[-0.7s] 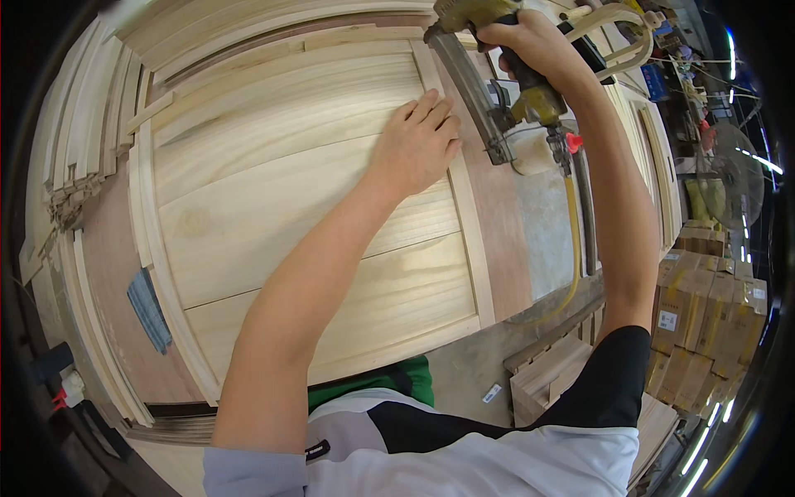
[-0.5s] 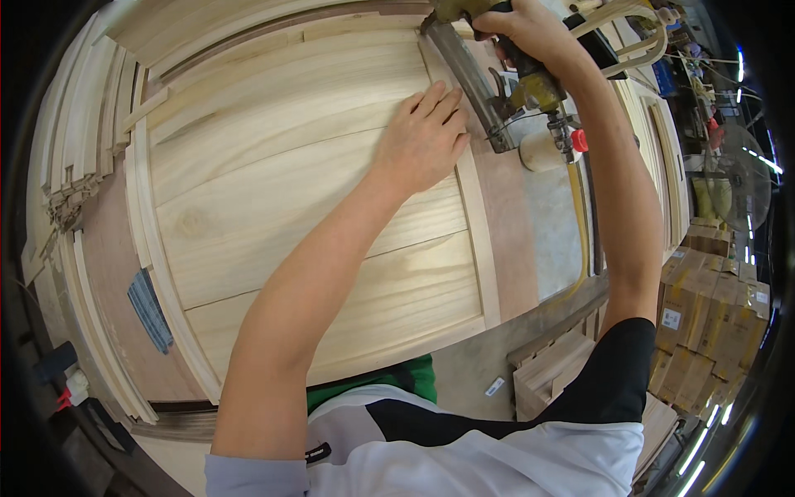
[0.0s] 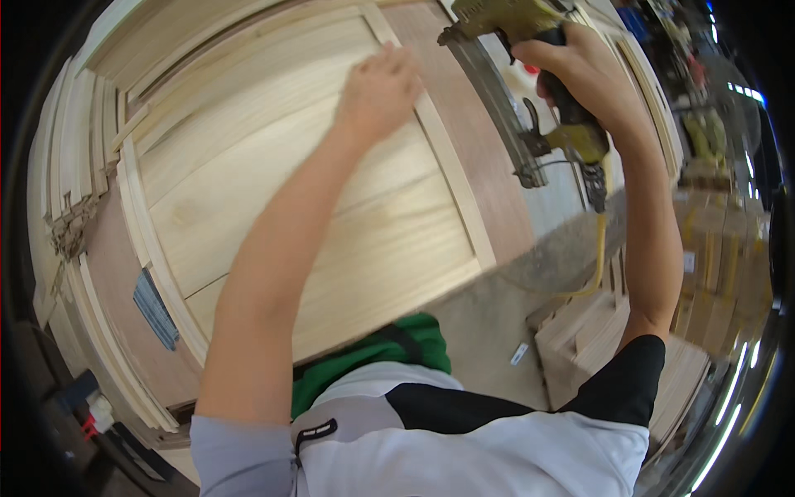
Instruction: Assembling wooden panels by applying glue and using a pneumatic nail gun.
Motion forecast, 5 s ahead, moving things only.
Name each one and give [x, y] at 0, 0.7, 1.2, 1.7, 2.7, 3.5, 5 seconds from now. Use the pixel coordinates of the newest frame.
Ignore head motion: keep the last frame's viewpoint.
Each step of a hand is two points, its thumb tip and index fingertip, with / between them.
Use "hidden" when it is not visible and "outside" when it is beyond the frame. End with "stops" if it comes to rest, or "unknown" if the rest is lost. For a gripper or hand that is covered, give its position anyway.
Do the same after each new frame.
yellow pneumatic nail gun: [524, 75] [566, 315] [563, 316] [553, 299] [558, 299] [551, 286] [461, 51]
left hand: [416, 80]/[413, 63] [465, 260]/[482, 229] [475, 252]/[482, 225] [464, 251]/[477, 226] [463, 250]/[477, 227] [476, 254]/[485, 231] [479, 258]/[484, 235]
right hand: [519, 45]/[529, 58] [576, 309]/[575, 302] [573, 314]/[574, 301] [561, 294]/[563, 266] [555, 304]/[558, 296] [549, 301]/[557, 290] [439, 25]/[451, 33]

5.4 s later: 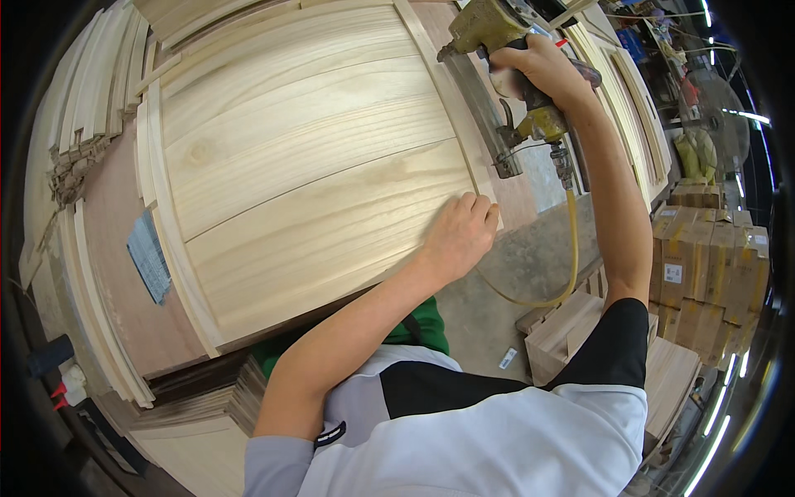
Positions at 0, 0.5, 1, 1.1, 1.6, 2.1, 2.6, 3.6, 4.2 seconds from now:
yellow pneumatic nail gun: [507, 77] [510, 93] [528, 142] [532, 149] [557, 217] [586, 212] [550, 145] [556, 139] hidden
light wooden panel with edge strips: [311, 152] [311, 152] [311, 152] [311, 152] [311, 152] [311, 152] [311, 152] [296, 154] [222, 209]
left hand: [483, 230]/[489, 209] [483, 230]/[490, 207] [485, 233]/[490, 212] [486, 234]/[488, 216] [485, 209]/[492, 200] [328, 231]/[328, 228] [297, 311]/[282, 286] [176, 278]/[168, 257] [193, 406]/[163, 384]
right hand: [494, 56]/[498, 64] [500, 73]/[505, 79] [524, 127]/[528, 134] [527, 136]/[531, 142] [550, 208]/[556, 208] [592, 196]/[591, 203] [562, 129]/[556, 141] [503, 161]/[497, 145] [472, 155]/[470, 138]

